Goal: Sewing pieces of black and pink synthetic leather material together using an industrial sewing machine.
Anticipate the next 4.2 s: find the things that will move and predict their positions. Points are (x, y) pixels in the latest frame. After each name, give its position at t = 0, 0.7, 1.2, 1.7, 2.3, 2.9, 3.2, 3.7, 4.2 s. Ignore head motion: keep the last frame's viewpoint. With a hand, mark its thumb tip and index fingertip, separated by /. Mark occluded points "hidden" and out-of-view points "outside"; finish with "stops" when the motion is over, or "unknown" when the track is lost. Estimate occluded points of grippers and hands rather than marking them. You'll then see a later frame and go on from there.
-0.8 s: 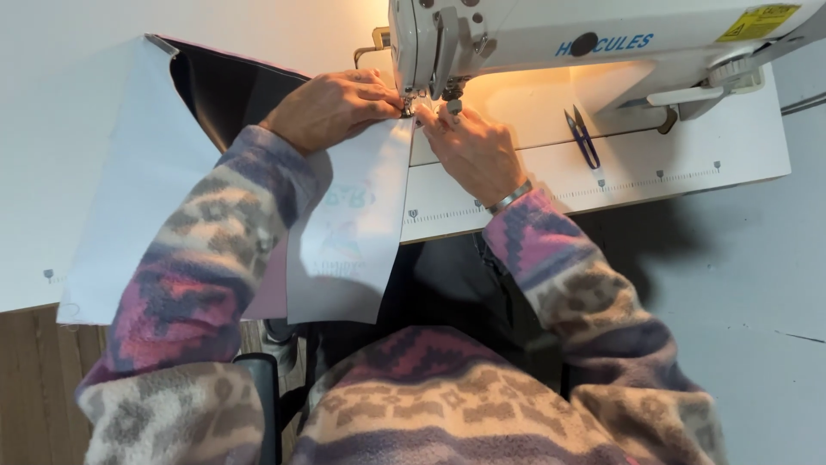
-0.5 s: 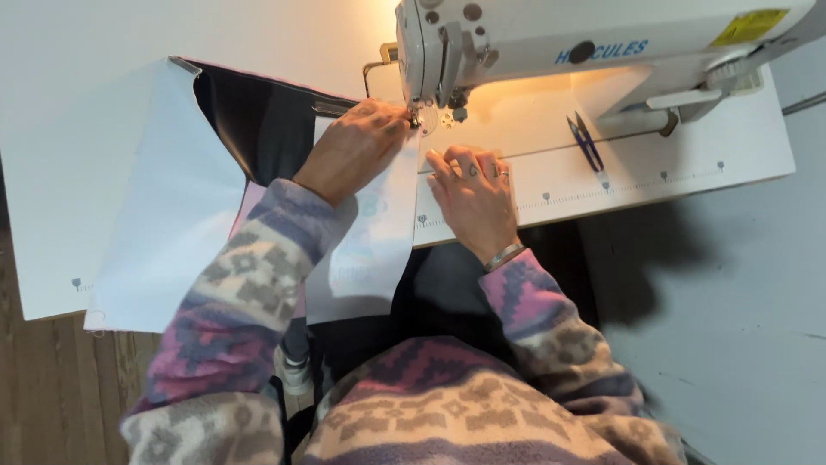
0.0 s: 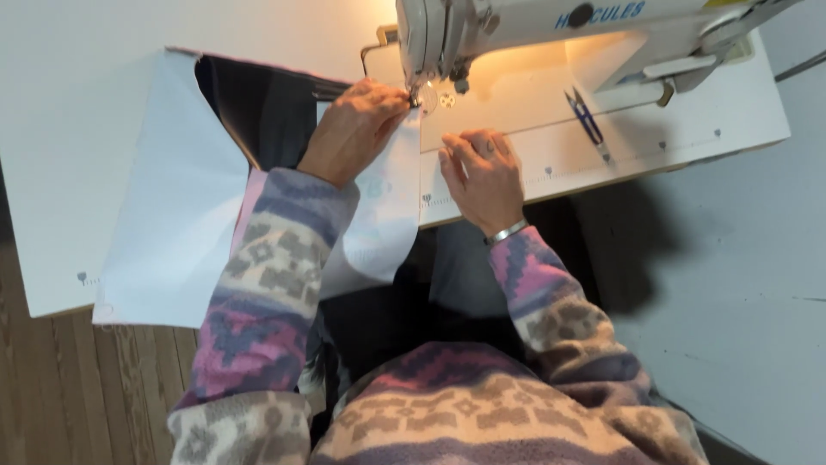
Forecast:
sewing machine reverse lever: (679, 66) (679, 66) (679, 66) (679, 66) (679, 66) (673, 85) (669, 83) (695, 65) (691, 65)
right hand: (443, 157)/(447, 141) (442, 155)/(445, 140) (442, 154)/(447, 138) (452, 154)/(456, 135) (559, 112)/(624, 67) (614, 114)/(654, 86) (620, 111)/(645, 90) (609, 109)/(670, 71) (566, 130)/(592, 98)

